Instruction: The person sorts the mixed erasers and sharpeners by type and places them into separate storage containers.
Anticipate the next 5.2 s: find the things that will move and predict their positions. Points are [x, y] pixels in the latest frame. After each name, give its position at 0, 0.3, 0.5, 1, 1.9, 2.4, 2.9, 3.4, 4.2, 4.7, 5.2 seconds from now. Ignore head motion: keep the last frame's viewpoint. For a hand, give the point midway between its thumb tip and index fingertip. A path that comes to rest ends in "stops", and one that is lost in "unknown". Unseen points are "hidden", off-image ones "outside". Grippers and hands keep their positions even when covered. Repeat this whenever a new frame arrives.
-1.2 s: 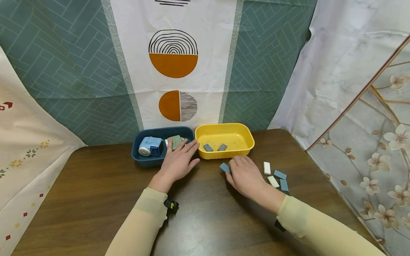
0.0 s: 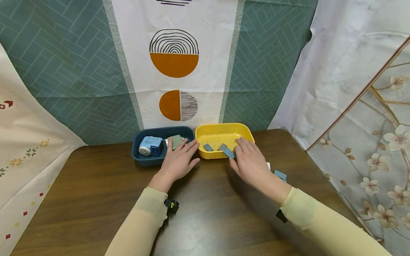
blue-gray eraser: [229, 153] [230, 148] [231, 145] [234, 141] [232, 136] [233, 135] [234, 135] [233, 135] [232, 136] [233, 144] [233, 144]
right hand: [232, 157] [234, 152] [235, 149] [237, 144] [236, 139] [236, 138] [237, 137] [236, 136] [234, 136] [234, 136] [240, 134]

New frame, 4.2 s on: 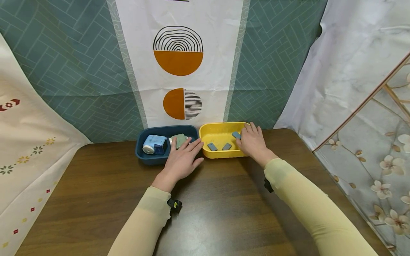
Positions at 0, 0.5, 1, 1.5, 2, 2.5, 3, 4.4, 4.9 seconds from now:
right hand: [239, 136] [238, 136] [245, 134] [253, 138] [263, 144] [273, 155] [283, 167] [286, 194] [287, 196]

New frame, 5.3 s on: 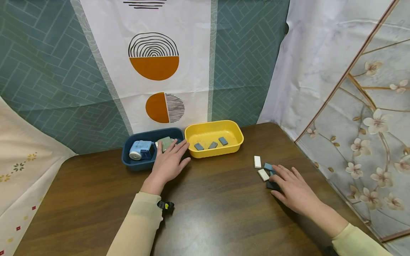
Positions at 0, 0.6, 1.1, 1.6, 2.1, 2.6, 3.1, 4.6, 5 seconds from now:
black eraser: [272, 185] [273, 186] [272, 186] [270, 178] [256, 164] [243, 146] [230, 142] [219, 135] [217, 135]
right hand: [269, 188] [269, 188] [270, 189] [268, 180] [255, 166] [241, 154] [229, 144] [218, 137] [216, 136]

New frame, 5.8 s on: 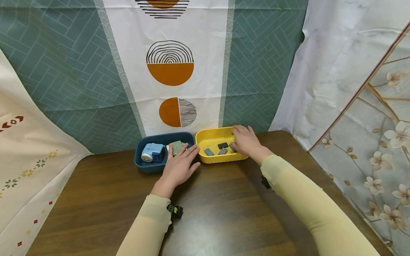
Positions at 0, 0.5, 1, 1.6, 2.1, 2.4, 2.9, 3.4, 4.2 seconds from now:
right hand: [230, 138] [237, 138] [242, 141] [250, 146] [256, 152] [260, 155] [264, 162] [266, 165] [267, 170]

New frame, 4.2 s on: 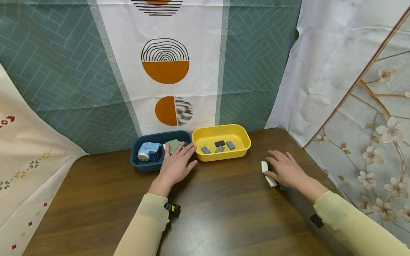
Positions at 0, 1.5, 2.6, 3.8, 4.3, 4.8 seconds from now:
white eraser: [265, 166] [261, 158] [251, 143] [243, 137] stops
right hand: [264, 167] [260, 160] [249, 145] [242, 138] stops

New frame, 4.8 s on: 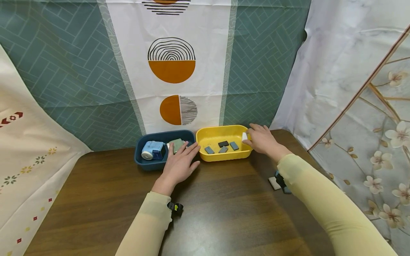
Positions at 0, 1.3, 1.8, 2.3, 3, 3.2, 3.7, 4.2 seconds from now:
white eraser: [245, 137] [242, 146] stops
right hand: [244, 137] [248, 138] [252, 141] [256, 145] [264, 154] [266, 157] [271, 164] [274, 171]

